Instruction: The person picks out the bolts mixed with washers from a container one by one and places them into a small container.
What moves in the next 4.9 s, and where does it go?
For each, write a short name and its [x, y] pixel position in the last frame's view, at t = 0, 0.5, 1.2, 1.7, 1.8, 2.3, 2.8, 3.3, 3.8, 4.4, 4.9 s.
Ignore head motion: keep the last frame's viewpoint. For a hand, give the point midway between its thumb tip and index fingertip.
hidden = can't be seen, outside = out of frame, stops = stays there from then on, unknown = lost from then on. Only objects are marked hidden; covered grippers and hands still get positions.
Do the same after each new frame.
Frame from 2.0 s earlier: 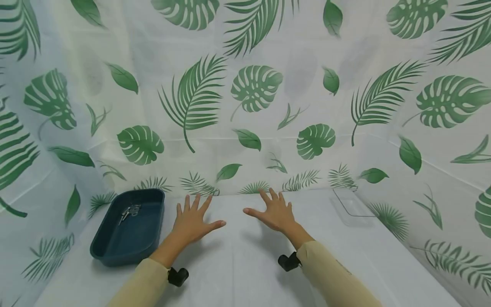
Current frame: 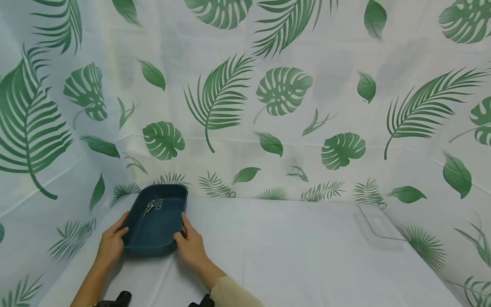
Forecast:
dark teal plastic tub: [156, 220] [176, 222] [215, 221] [240, 221] [244, 220] [259, 221] [268, 222] stops
left hand: [135, 216] [158, 218] [198, 218] [224, 217] [228, 217] [243, 219] [252, 219] stops
right hand: [187, 222] [210, 224] [248, 226] [273, 227] [277, 226] [293, 228] [302, 230] [302, 229] [302, 229] [299, 217] [274, 206]

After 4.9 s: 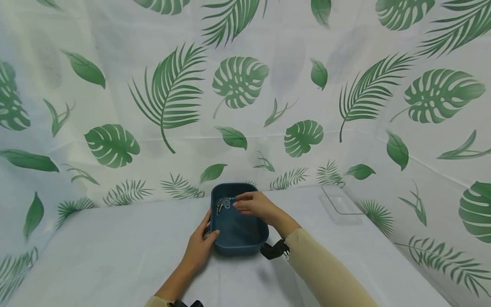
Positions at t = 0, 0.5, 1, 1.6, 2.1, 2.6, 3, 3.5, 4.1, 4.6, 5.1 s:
shiny metal bolt: [219, 206] [219, 206] [219, 206] hidden hidden [219, 206] [220, 206] [231, 198] [264, 189] [299, 191] [322, 190]
right hand: [243, 201] [235, 203] [232, 205] [229, 204] [228, 205] [227, 205] [228, 204] [239, 197] [272, 189] [305, 193] [328, 189]

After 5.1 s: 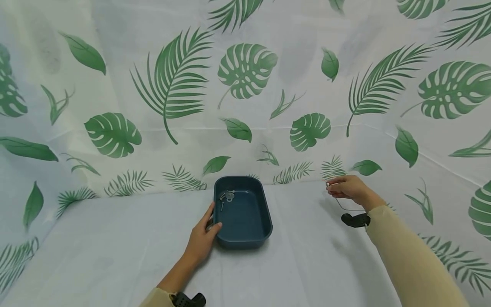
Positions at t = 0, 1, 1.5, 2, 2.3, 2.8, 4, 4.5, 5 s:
small clear plastic container: [348, 200] [348, 200] [348, 200] [348, 200] [345, 200] [335, 203] [325, 202] stops
shiny metal bolt: [328, 186] [338, 197] hidden hidden hidden hidden hidden hidden [316, 206]
right hand: [334, 185] [345, 200] unknown

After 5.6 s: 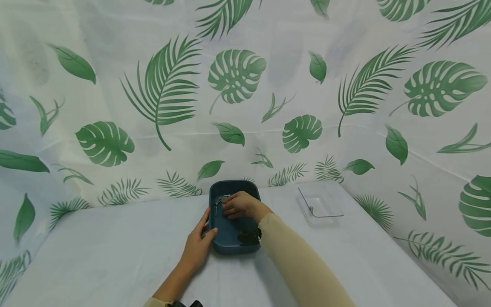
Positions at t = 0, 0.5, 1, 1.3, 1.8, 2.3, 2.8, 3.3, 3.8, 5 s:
long metal bolt: [216, 209] [216, 209] [216, 209] [214, 209] [214, 207] [218, 203] [230, 201] [248, 196] [277, 196] [310, 196]
right hand: [231, 204] [227, 205] [223, 207] [222, 208] [221, 208] [226, 206] [237, 200] [256, 195] [284, 196] [317, 197]

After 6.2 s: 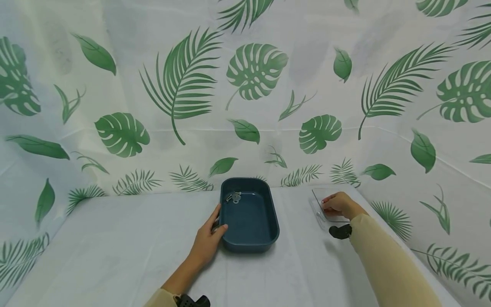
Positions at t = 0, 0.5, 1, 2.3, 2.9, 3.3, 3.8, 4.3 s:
right hand: [330, 206] [330, 205] [319, 191] [258, 189] [242, 197] [241, 195] [238, 195] [234, 200]

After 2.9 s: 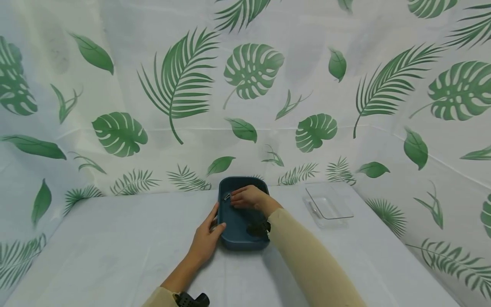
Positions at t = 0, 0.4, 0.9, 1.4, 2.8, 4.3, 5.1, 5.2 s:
short metal bolt: [226, 196] [226, 196] [226, 197] [223, 201] [258, 190] [318, 196] [319, 205] [319, 205]
right hand: [240, 196] [239, 194] [235, 194] [232, 199] [265, 188] [325, 193] [326, 204] [326, 204]

